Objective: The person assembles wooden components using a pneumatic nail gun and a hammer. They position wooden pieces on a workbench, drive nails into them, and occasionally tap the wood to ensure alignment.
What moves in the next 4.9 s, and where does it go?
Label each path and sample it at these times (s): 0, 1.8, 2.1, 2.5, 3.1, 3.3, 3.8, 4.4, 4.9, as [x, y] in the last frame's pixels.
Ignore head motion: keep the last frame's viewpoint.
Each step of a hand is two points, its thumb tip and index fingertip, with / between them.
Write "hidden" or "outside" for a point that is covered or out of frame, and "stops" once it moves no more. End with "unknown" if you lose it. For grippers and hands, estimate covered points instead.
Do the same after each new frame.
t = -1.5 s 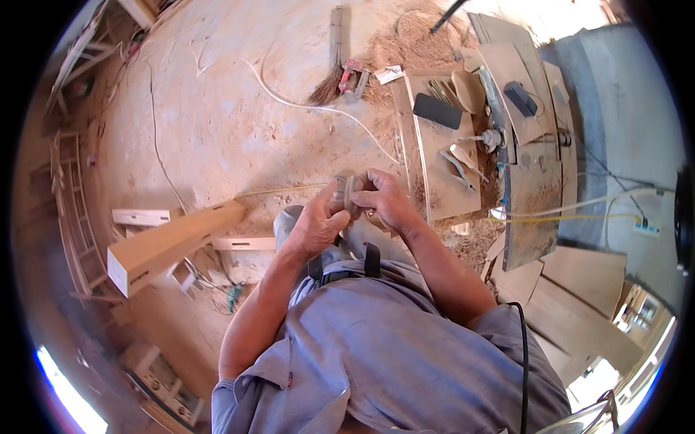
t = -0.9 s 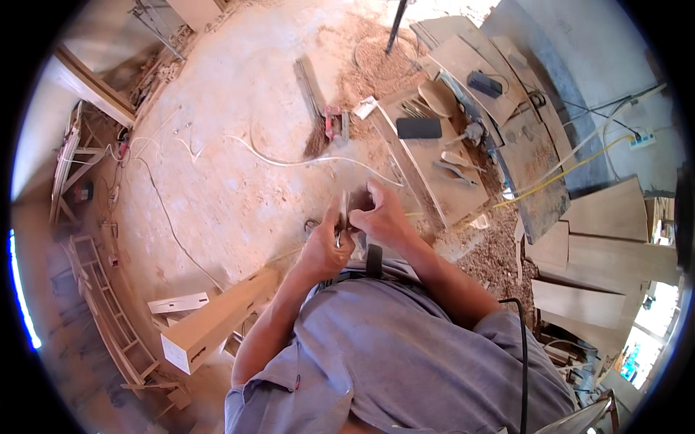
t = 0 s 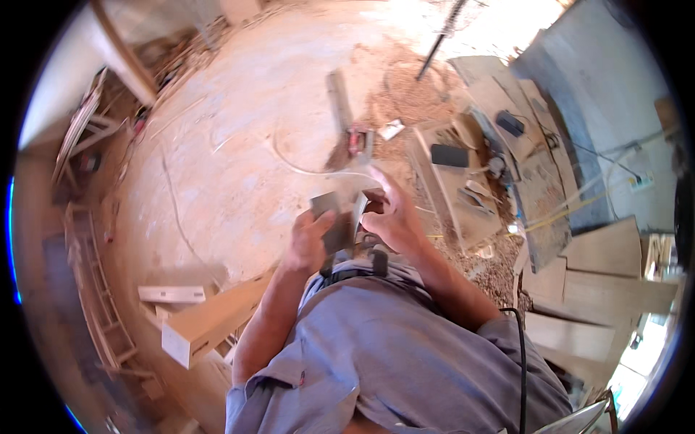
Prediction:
grey strip of nails: [331, 220] [141, 183] [137, 231] [140, 224] [84, 182] [89, 201] [81, 191] [74, 160] [71, 130]
bundle of nail strips: [359, 209] hidden hidden [186, 86] hidden hidden hidden hidden hidden
left hand: [330, 213]/[342, 210] [145, 184]/[153, 179] [139, 235]/[143, 230] [142, 229]/[146, 223] [87, 187]/[90, 185] [92, 201]/[96, 201] [84, 193]/[87, 194] [76, 164]/[79, 166] [72, 136]/[75, 139]
right hand: [365, 216]/[370, 169] [275, 128]/[276, 127] [235, 105]/[236, 106] [185, 94]/[185, 93] [160, 122]/[164, 121] [142, 118]/[145, 117] [104, 111]/[105, 111] [103, 100]/[104, 100] [103, 99]/[104, 99]

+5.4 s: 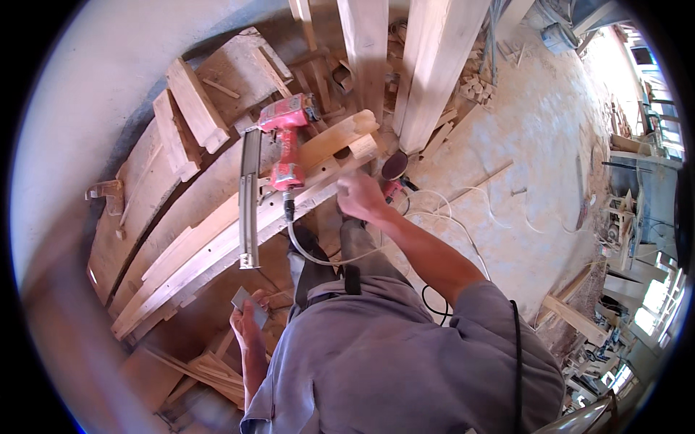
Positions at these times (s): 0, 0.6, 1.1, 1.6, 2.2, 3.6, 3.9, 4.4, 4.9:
red pneumatic nail gun: [285, 139] [282, 141] [266, 137] [289, 133] [362, 123] [403, 159] [403, 155] [411, 150] [423, 143]
grey strip of nails: [250, 307] [188, 281] [211, 168] [254, 140] [318, 125] hidden hidden hidden hidden
left hand: [246, 300]/[255, 294] [194, 275]/[206, 262] [220, 172]/[233, 176] [261, 152]/[246, 145] [247, 227]/[269, 220] [357, 163]/[332, 130] [364, 159]/[339, 127] stops
right hand: [345, 189]/[343, 189] [298, 151]/[303, 150] [285, 162]/[289, 151] [287, 184]/[287, 149] [365, 164]/[365, 136] [412, 190]/[416, 193] [412, 188]/[415, 189] [426, 182]/[427, 180] [435, 186]/[433, 178]

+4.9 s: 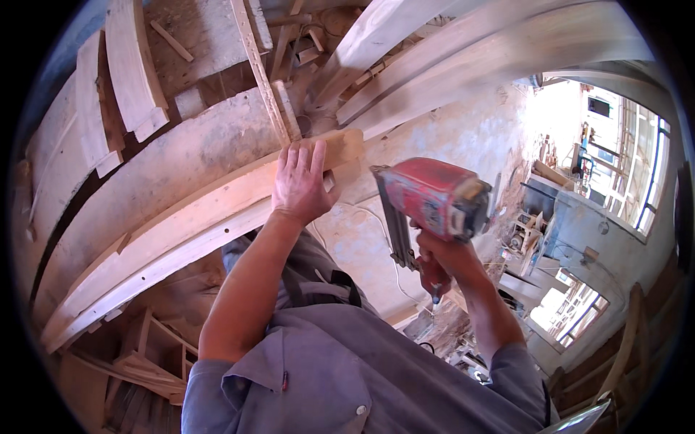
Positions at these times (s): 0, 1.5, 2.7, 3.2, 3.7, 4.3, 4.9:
red pneumatic nail gun: [432, 208] hidden hidden hidden hidden hidden [163, 390]
left hand: [338, 184]/[322, 139] [232, 408]/[221, 410] outside/[121, 413] [225, 390]/[214, 382] [245, 412]/[233, 407] [241, 399]/[229, 392] [199, 392]/[187, 387]
right hand: [422, 243]/[418, 230] outside unknown

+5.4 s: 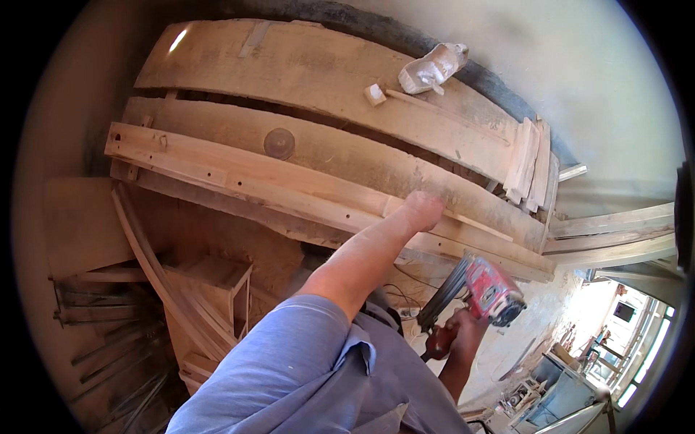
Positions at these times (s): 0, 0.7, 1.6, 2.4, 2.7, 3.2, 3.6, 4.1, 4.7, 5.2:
red pneumatic nail gun: [483, 298] [463, 292] [323, 145] [276, 156] stops
thin wooden strip: [465, 220] [306, 164] [187, 138] [152, 132] [151, 135] [116, 122] [116, 122] [134, 121] stops
small wooden block: [375, 94] [375, 94] [375, 94] [372, 102] [355, 88] [125, 122] [93, 150] [105, 143] stops
left hand: [429, 214]/[434, 206] [219, 151]/[226, 146] [165, 136]/[170, 132] [178, 149]/[174, 137] [189, 157]/[190, 139] [137, 139]/[126, 119] [106, 157]/[97, 152] [118, 151]/[109, 144] stops
right hand: [459, 309]/[468, 294] [443, 301]/[458, 286] [339, 171]/[347, 162] [377, 123]/[393, 112] [350, 104]/[357, 102] [139, 125]/[143, 130] [127, 124]/[138, 114] [141, 124]/[152, 117] stops

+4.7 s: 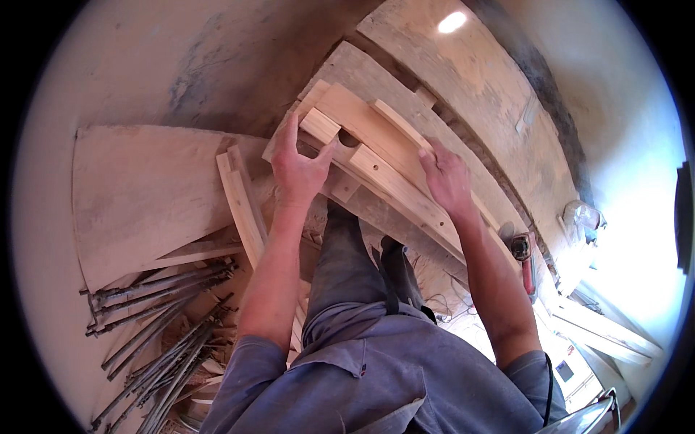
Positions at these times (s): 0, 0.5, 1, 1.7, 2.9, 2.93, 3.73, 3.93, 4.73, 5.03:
red pneumatic nail gun: [525, 258] [525, 258] [525, 258] [520, 250] [410, 292] [405, 291] [375, 265] [388, 252] [397, 242] [399, 228]
left hand: [331, 143]/[295, 114] [332, 144]/[296, 112] [320, 142]/[292, 110] [306, 146]/[273, 107] [339, 123]/[379, 108] [336, 123]/[379, 107] [326, 121]/[386, 113] [327, 119]/[388, 114] [313, 150]/[298, 108] [323, 152]/[305, 121]
right hand: [423, 152]/[425, 140] [422, 152]/[425, 140] [514, 216]/[522, 201] [520, 265]/[524, 259] [391, 306]/[400, 304] [386, 303]/[398, 300] [344, 291]/[366, 281] [357, 277]/[370, 266] [349, 268]/[368, 259] [351, 259]/[368, 246]

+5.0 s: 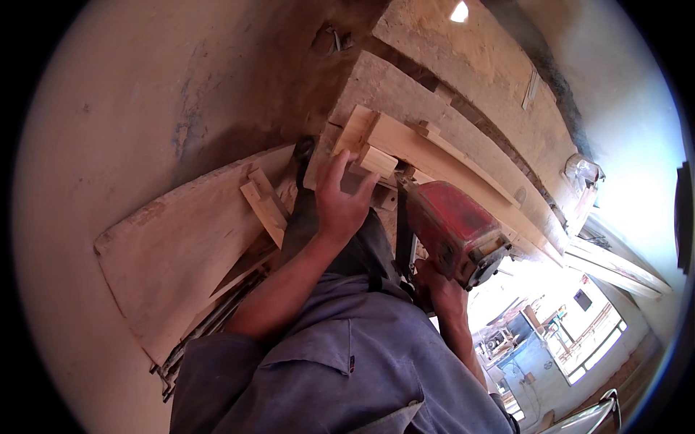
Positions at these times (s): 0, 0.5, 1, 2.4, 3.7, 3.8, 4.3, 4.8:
red pneumatic nail gun: [453, 234] [446, 232] [444, 231] [429, 252] [437, 242] [442, 245] [439, 253] [441, 233]
left hand: [372, 176]/[348, 149] [369, 170]/[345, 145] [368, 169]/[341, 144] [363, 171]/[394, 111] [369, 171]/[393, 112] [369, 172]/[394, 112] [346, 149]/[391, 110] [359, 169]/[393, 111]
right hand: [418, 267]/[425, 249] [414, 263]/[422, 246] [413, 261]/[421, 244] [401, 290]/[417, 265] [417, 277]/[426, 260] [422, 277]/[427, 261] [409, 295]/[425, 274] [420, 266]/[419, 253]

